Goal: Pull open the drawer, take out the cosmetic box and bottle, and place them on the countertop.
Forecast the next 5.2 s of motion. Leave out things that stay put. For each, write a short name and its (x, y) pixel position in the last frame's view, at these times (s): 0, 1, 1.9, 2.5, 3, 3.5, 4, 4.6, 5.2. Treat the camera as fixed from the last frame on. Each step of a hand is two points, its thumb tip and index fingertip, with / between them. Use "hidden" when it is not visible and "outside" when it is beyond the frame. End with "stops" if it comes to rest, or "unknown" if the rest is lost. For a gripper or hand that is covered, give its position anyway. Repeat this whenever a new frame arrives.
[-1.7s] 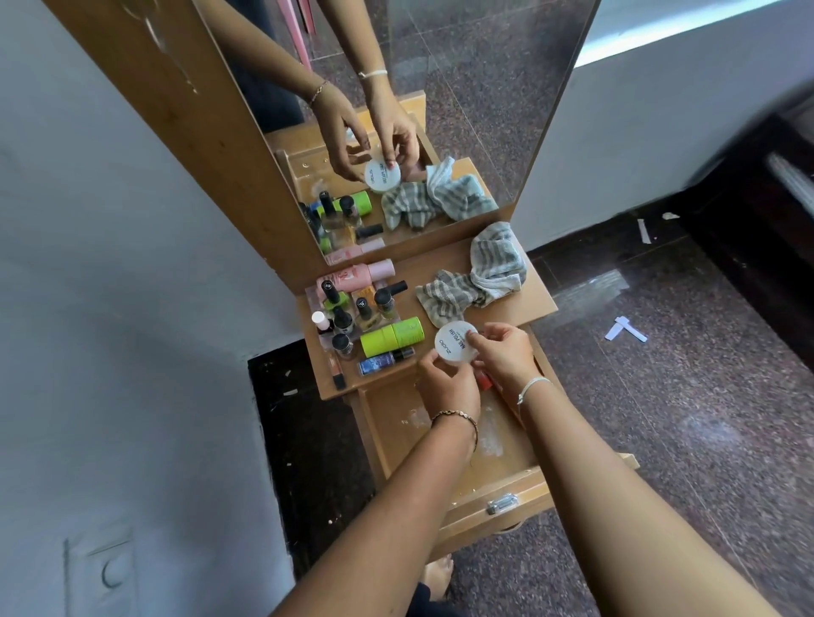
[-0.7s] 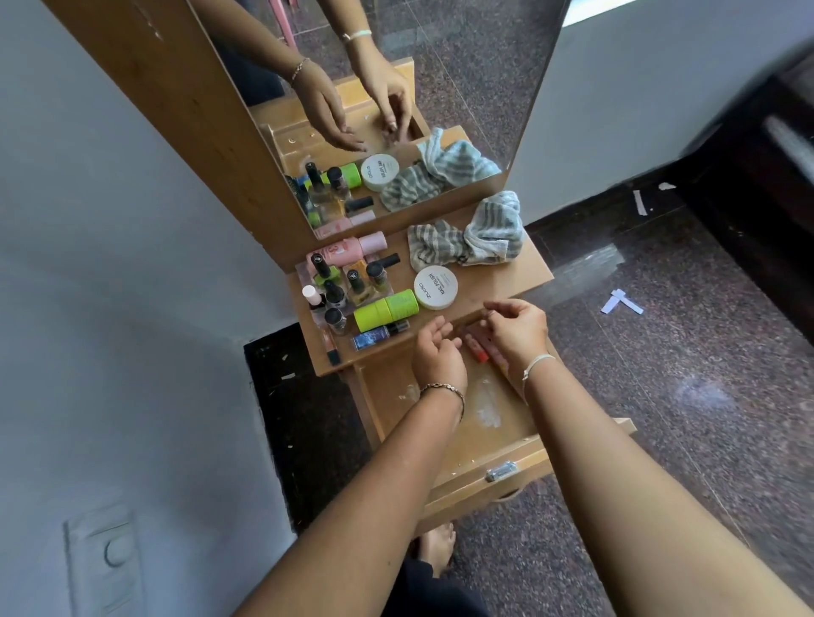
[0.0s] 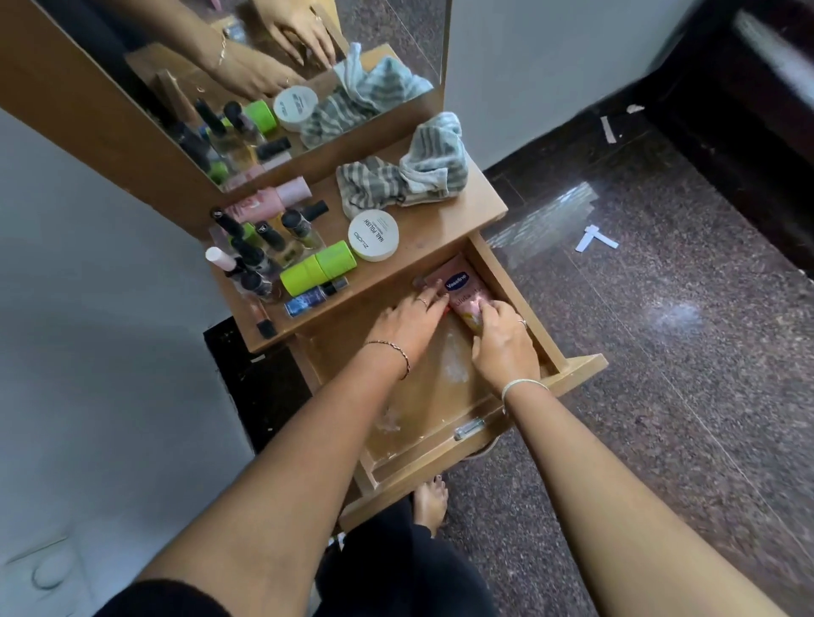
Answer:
small red lip gloss tube: hidden (422, 317) (369, 147) (352, 162) (339, 172) hidden hidden hidden hidden
pink Vaseline lotion tube: (466, 294) (465, 311) (464, 221) (429, 195) (393, 188) (361, 181) (362, 193) stops
grey and white striped cloth: (410, 172) (410, 172) (410, 172) (410, 172) (410, 172) (410, 172) (410, 172) (410, 172) (427, 154)
left hand: (413, 325)/(443, 288) (422, 322)/(414, 311) (368, 166)/(368, 145) (337, 172)/(349, 161) (325, 164)/(337, 147) (342, 197)/(356, 167) (365, 201)/(371, 170) (426, 251)/(386, 185) (421, 258)/(389, 191)
right hand: (484, 335)/(484, 305) (464, 354)/(495, 327) (443, 276)/(498, 231) (417, 246)/(472, 190) (390, 236)/(439, 179) (355, 240)/(393, 187) (371, 255)/(395, 188) (448, 208)/(450, 142) (447, 185)/(447, 162)

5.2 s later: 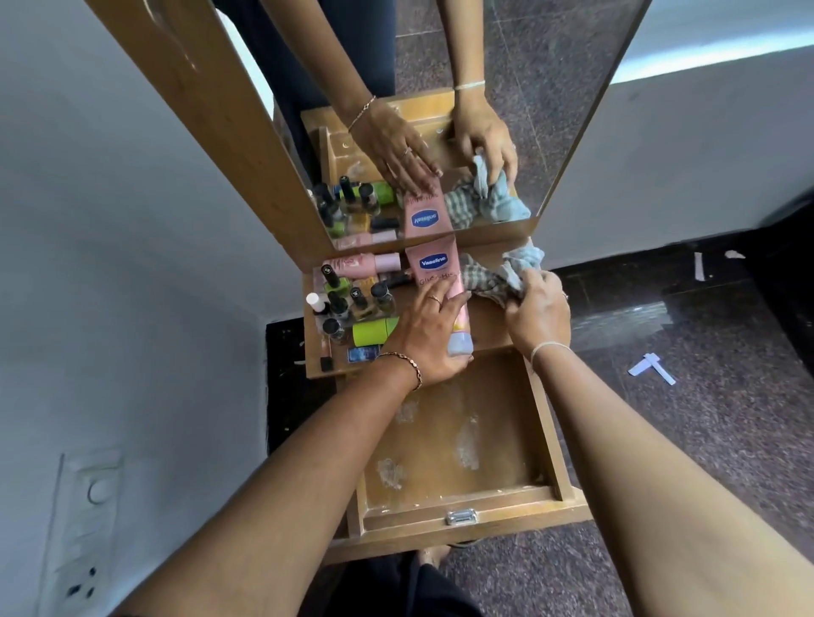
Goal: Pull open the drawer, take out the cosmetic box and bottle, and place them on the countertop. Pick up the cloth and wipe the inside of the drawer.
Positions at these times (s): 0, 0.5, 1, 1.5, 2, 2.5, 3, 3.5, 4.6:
grey and white striped cloth: (505, 274) (531, 276) (531, 274) (548, 315) (479, 434) (441, 493) (465, 406) (412, 390) (436, 412)
left hand: (470, 355)/(463, 291) (471, 356)/(465, 289) (470, 356)/(459, 278) (497, 310)/(481, 258) (428, 395)/(425, 394) (401, 473)/(396, 458) (347, 403)/(338, 386) stops
right hand: (514, 301)/(520, 280) (560, 293)/(572, 291) (561, 291)/(564, 292) (589, 307)/(573, 304) (557, 414)/(542, 398) (502, 469)/(491, 450) (501, 385)/(500, 384) (402, 394)/(429, 383) (438, 430)/(437, 410)

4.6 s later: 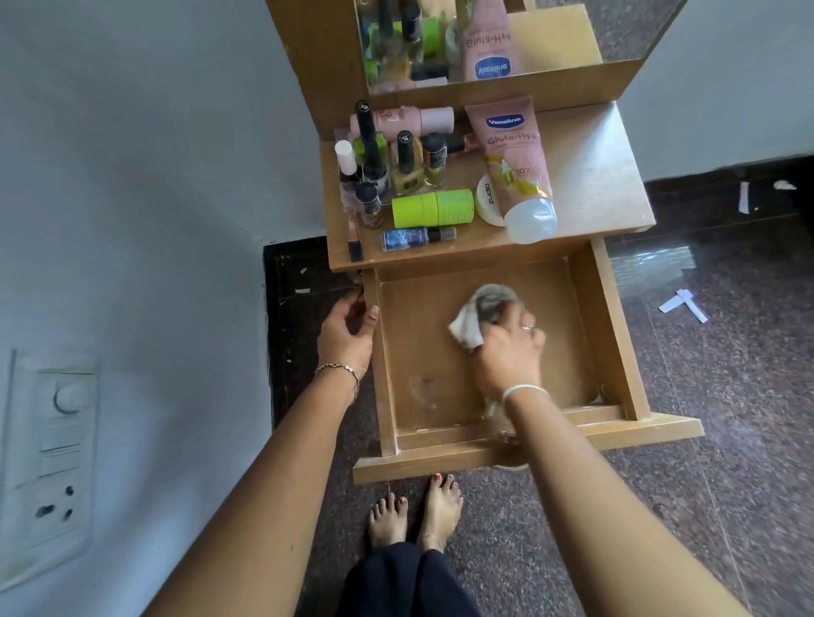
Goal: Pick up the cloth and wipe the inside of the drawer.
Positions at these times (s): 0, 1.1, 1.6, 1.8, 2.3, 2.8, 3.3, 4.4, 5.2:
grey and white striped cloth: (486, 318) (491, 336) (495, 335) (488, 332) (512, 335) (538, 345) (537, 351) (506, 373) (552, 369)
left hand: (376, 308)/(360, 289) (379, 310)/(366, 286) (378, 306)/(364, 282) (376, 302)/(362, 279) (377, 300)/(358, 274) (378, 306)/(359, 280) (377, 312)/(361, 283) (384, 322)/(366, 296) (386, 326)/(365, 297)
right hand: (481, 345)/(477, 324) (402, 318)/(390, 282) (401, 313)/(394, 280) (399, 300)/(392, 278) (504, 299)/(509, 264) (536, 301)/(563, 270) (531, 311)/(550, 285) (428, 403)/(421, 396) (476, 398)/(485, 379)

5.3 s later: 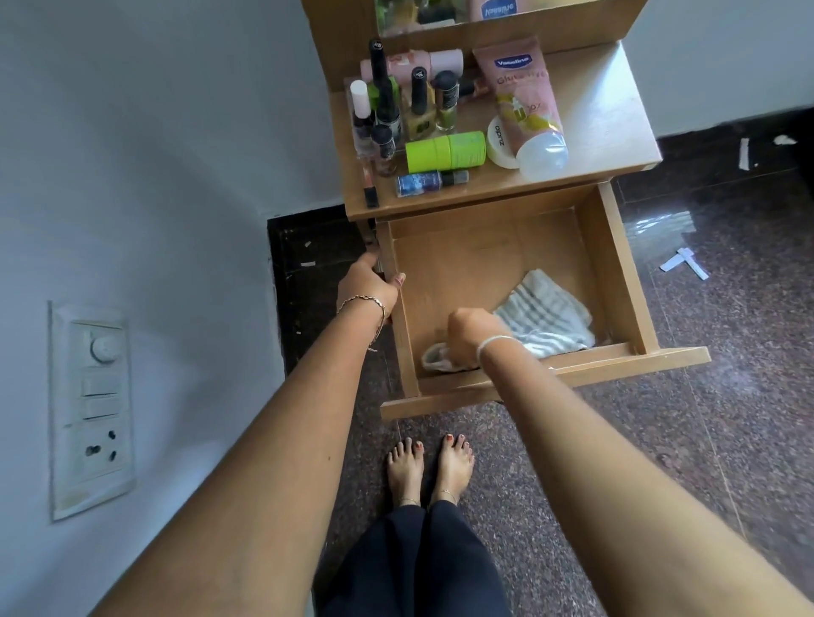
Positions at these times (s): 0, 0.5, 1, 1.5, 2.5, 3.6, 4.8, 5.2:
grey and white striped cloth: (532, 322) (539, 298) (563, 310) (560, 339) (451, 368) (430, 327) (509, 290) (503, 310)
right hand: (445, 349)/(455, 336) (464, 297)/(465, 264) (565, 307)/(569, 290) (554, 314)/(576, 319) (428, 358)/(439, 359) (424, 270)/(417, 236) (549, 242)/(573, 210) (556, 281)/(579, 262)

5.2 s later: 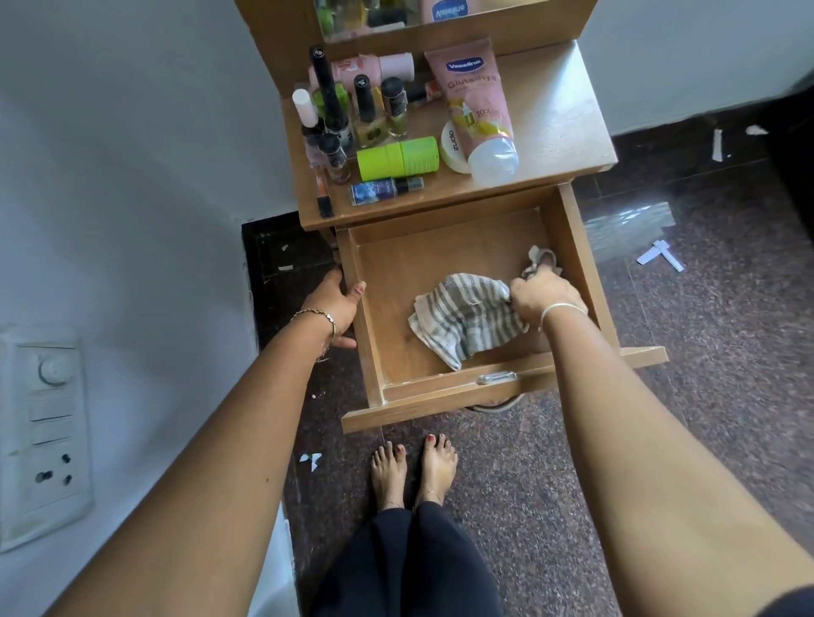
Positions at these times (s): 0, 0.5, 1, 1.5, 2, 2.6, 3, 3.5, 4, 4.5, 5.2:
grey and white striped cloth: (471, 313) (468, 329) (435, 328) (404, 331) (398, 332) (398, 334) (474, 320) (488, 315) (426, 321) (392, 325) (448, 310)
left hand: (362, 282)/(348, 270) (364, 283)/(350, 271) (365, 281)/(354, 275) (365, 282)/(353, 275) (364, 281)/(352, 274) (364, 281)/(351, 273) (363, 279)/(349, 270) (363, 282)/(354, 278) (364, 281)/(355, 280) (361, 284)/(341, 291) (435, 288)/(424, 269)
right hand: (521, 283)/(545, 263) (519, 324)/(542, 334) (481, 330)/(506, 333) (420, 344)/(429, 354) (413, 352)/(420, 367) (410, 347)/(415, 368) (521, 332)/(529, 348) (536, 321)/(536, 314) (458, 341)/(462, 323) (419, 351)/(421, 318) (447, 331)/(437, 310)

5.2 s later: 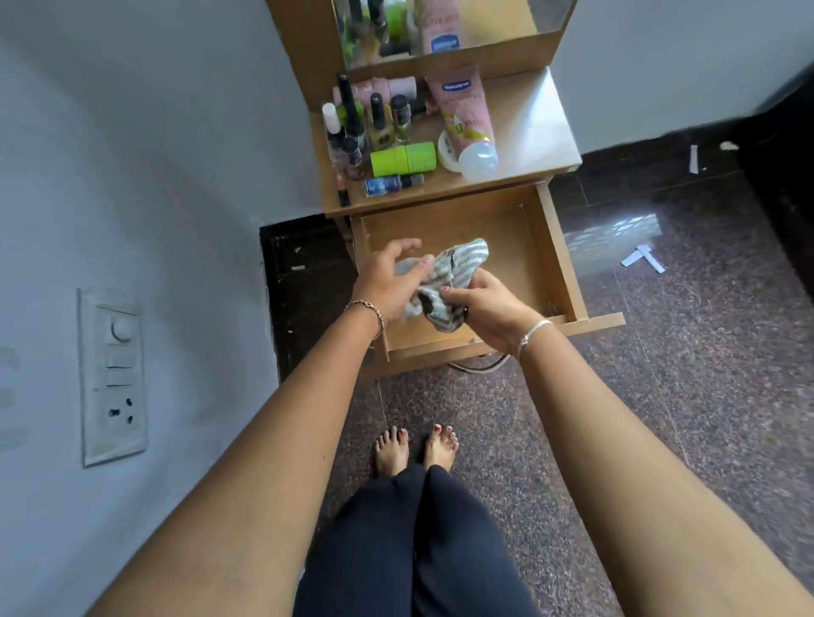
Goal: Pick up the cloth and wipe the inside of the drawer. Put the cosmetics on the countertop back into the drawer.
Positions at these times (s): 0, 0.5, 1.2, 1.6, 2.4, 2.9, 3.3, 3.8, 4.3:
grey and white striped cloth: (444, 281) (494, 223) (540, 87) (537, 84) (538, 93) (530, 99) stops
left hand: (433, 259)/(424, 247) (486, 225)/(472, 212) (530, 110)/(524, 103) (510, 87)/(505, 69) (521, 84)/(518, 66) (488, 102)/(490, 92) (395, 168)/(395, 162) (325, 158)/(318, 146) (343, 131)/(328, 111)
right hand: (442, 297)/(435, 283) (502, 195)/(511, 192) (553, 81)/(546, 105) (540, 91)/(560, 106) (580, 89)/(559, 117) (576, 125)/(576, 128) (511, 189)/(512, 173) (414, 153)/(421, 126) (402, 140)/(404, 98)

